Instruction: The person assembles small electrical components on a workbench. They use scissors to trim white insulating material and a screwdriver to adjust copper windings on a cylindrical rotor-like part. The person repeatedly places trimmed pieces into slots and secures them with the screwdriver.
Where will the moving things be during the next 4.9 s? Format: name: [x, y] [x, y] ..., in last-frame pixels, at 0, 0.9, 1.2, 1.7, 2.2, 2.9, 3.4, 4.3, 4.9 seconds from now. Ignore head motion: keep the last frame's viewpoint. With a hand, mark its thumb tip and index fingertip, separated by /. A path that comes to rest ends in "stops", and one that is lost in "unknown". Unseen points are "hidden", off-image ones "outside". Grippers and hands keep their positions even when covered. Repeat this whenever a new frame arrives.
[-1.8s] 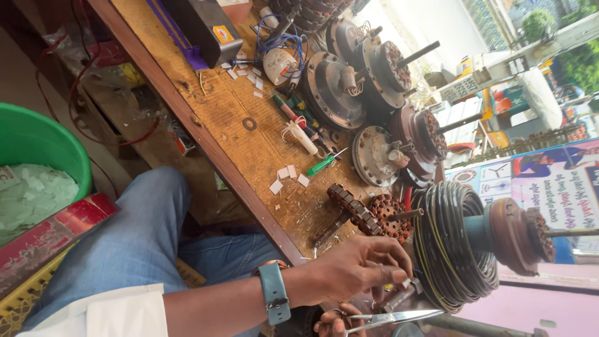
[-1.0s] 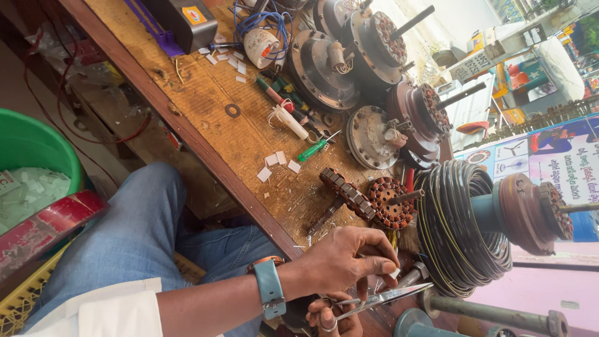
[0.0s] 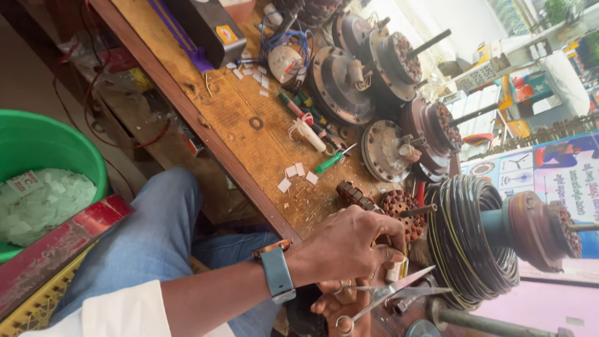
metal scissors: [386, 292] [395, 303] [400, 308] [404, 283] [392, 288] [385, 288] [396, 293] hidden hidden
left hand: [396, 257]/[397, 254] [395, 262]/[394, 255] [397, 297]/[397, 291] [410, 270]/[409, 260] [396, 251]/[397, 247] [384, 258]/[382, 255] [387, 259]/[386, 255] outside [366, 335]/[378, 332]
right hand: [347, 318]/[359, 269] [370, 313]/[349, 300] [378, 329]/[370, 297] [374, 310]/[366, 280] [348, 315]/[349, 291] [340, 312]/[345, 296] [354, 313]/[360, 296] [402, 316]/[401, 301] [369, 323]/[369, 311]

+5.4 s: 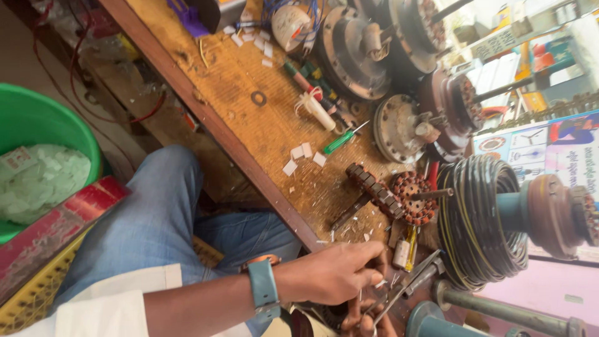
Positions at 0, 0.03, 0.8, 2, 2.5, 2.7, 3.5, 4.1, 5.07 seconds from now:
metal scissors: [402, 288] [402, 287] [341, 267] [399, 311] [382, 267] stops
small white insulation piece: [380, 284] [381, 283] [365, 230] [348, 267] [364, 299] [379, 302] [393, 324] outside [394, 313]
copper-wound stator with shaft: [376, 191] [376, 191] [376, 191] [376, 191] [376, 191] [376, 191] [376, 191] [376, 191] [369, 205]
left hand: [383, 275]/[380, 270] [383, 273]/[381, 269] [363, 225]/[358, 223] [346, 266]/[347, 263] [360, 296]/[367, 273] [376, 297]/[387, 278] outside [416, 288]/[413, 278] [347, 195]/[399, 173]
right hand: [365, 311]/[363, 298] [365, 312]/[363, 297] [307, 325]/[302, 273] outside/[400, 320] [375, 311]/[377, 291] [372, 308]/[383, 299] outside outside [407, 317]/[403, 310]

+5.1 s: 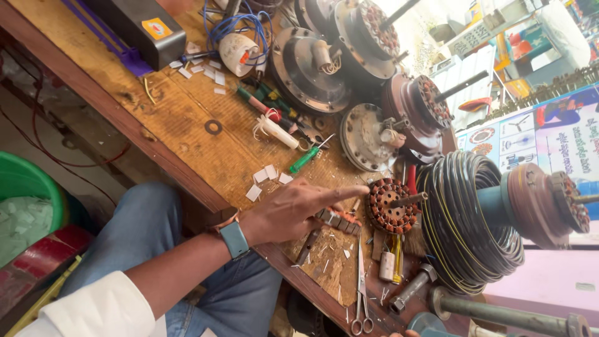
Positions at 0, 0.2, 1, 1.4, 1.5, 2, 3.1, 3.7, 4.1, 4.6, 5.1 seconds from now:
small white insulation piece: [390, 328] [389, 323] [353, 260] [334, 256] [336, 254] [329, 260] [349, 246] [354, 247] [355, 248] [354, 244] [354, 242]
copper-wound stator with shaft: [337, 220] [338, 222] [339, 224] [342, 226] [342, 228] [340, 232] [347, 233] [350, 233] [355, 237] [359, 238] [353, 234]
left hand: [317, 212]/[363, 183] [321, 224]/[358, 210] [333, 224]/[363, 207] [331, 229]/[359, 216] [330, 228]/[363, 216] [338, 239]/[354, 230] [344, 240]/[356, 228] [343, 248]/[361, 227] [342, 244]/[362, 228] [338, 235]/[359, 226] [332, 240]/[363, 223]
right hand: [405, 329]/[400, 322] [391, 316]/[384, 310] [353, 259]/[361, 263] [336, 258]/[342, 260] [337, 255]/[343, 260] [332, 258]/[340, 264] [352, 246]/[356, 250] [355, 251]/[363, 249] [359, 254]/[363, 251] [354, 248]/[356, 248] [354, 248]/[379, 236]

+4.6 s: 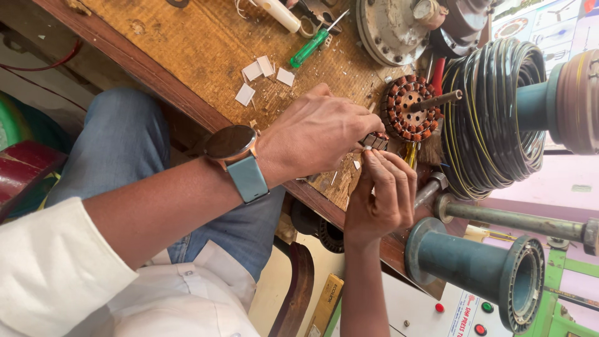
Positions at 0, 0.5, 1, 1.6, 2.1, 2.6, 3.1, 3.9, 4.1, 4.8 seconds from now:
copper-wound stator with shaft: [373, 140] [366, 137] [361, 133] [358, 134] [366, 141] stops
green-handled screwdriver: [315, 43] [315, 43] [315, 43] [315, 43] [315, 43] [315, 43] [307, 52] [437, 176] [431, 177] [431, 180]
left hand: [349, 139]/[374, 128] [340, 144]/[378, 123] [353, 154]/[353, 115] [352, 154]/[351, 116] [359, 160]/[368, 120] [357, 160]/[364, 124] [357, 150]/[370, 121] [361, 158]/[367, 123] [365, 158]/[368, 122] [376, 162]/[369, 127]
right hand: [366, 153]/[370, 152] [366, 153]/[396, 138] [358, 150]/[383, 128] [360, 145]/[379, 129] [373, 156]/[386, 136] [411, 149]/[405, 142] [325, 51]/[309, 43] [439, 172]/[469, 165] [429, 174]/[456, 172] [419, 166]/[445, 174]

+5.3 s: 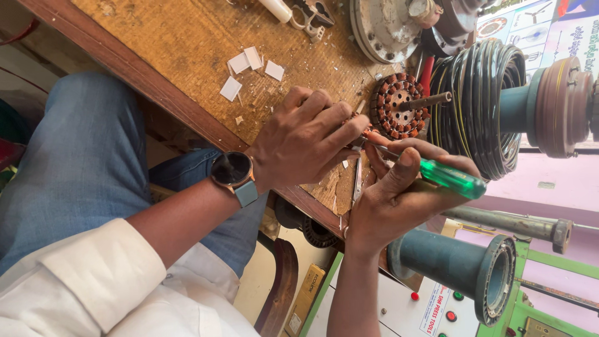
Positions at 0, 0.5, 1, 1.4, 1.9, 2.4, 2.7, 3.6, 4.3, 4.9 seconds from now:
green-handled screwdriver: [431, 169] [431, 151] [486, 208] [463, 219] [417, 196] [401, 186] [387, 208] [393, 200] [399, 203] [426, 205]
left hand: [361, 155]/[363, 119] [356, 153]/[358, 120] [353, 145]/[354, 123] [344, 139]/[368, 117] [344, 152]/[370, 123] [351, 156]/[376, 123] [358, 150]/[368, 127] [355, 146]/[374, 127] [346, 161]/[378, 126] [345, 146]/[367, 121]
right hand: [414, 152]/[440, 156] [408, 132]/[453, 125] [490, 213]/[521, 195] [476, 227]/[477, 204] [409, 189]/[436, 186] [389, 180]/[411, 174] [372, 187]/[382, 178] [380, 185]/[389, 174] [386, 183]/[394, 178] [415, 203]/[428, 188]

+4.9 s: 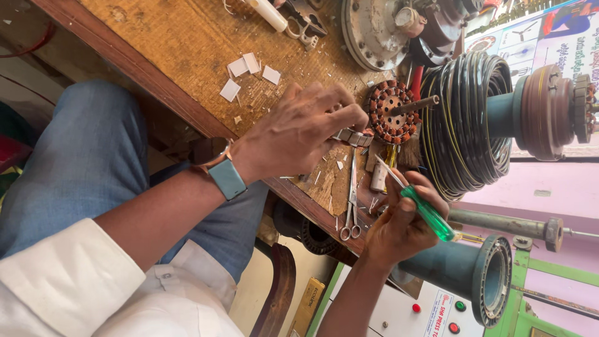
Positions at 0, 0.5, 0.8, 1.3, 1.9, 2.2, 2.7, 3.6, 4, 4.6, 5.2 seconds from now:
green-handled screwdriver: [416, 200] [403, 191] [400, 186] [385, 191] [395, 183] [389, 188] [384, 190] [408, 202] [402, 193] [393, 191] [377, 198]
left hand: [339, 147]/[359, 123] [342, 148]/[363, 122] [344, 152]/[357, 127] [343, 154]/[348, 120] [343, 151]/[348, 120] [341, 151]/[350, 119] [337, 147]/[343, 114] [338, 138]/[358, 125] [334, 138]/[366, 122] [343, 142]/[368, 134] [335, 136]/[366, 131]
right hand: [408, 201]/[420, 187] [392, 191]/[404, 177] [383, 180]/[397, 170] [367, 184]/[377, 171] [380, 177]/[388, 165] [376, 178]/[381, 168] [369, 175]/[374, 169] [404, 202]/[410, 185] [391, 188]/[401, 174] [382, 183]/[391, 171] [374, 181]/[380, 170]

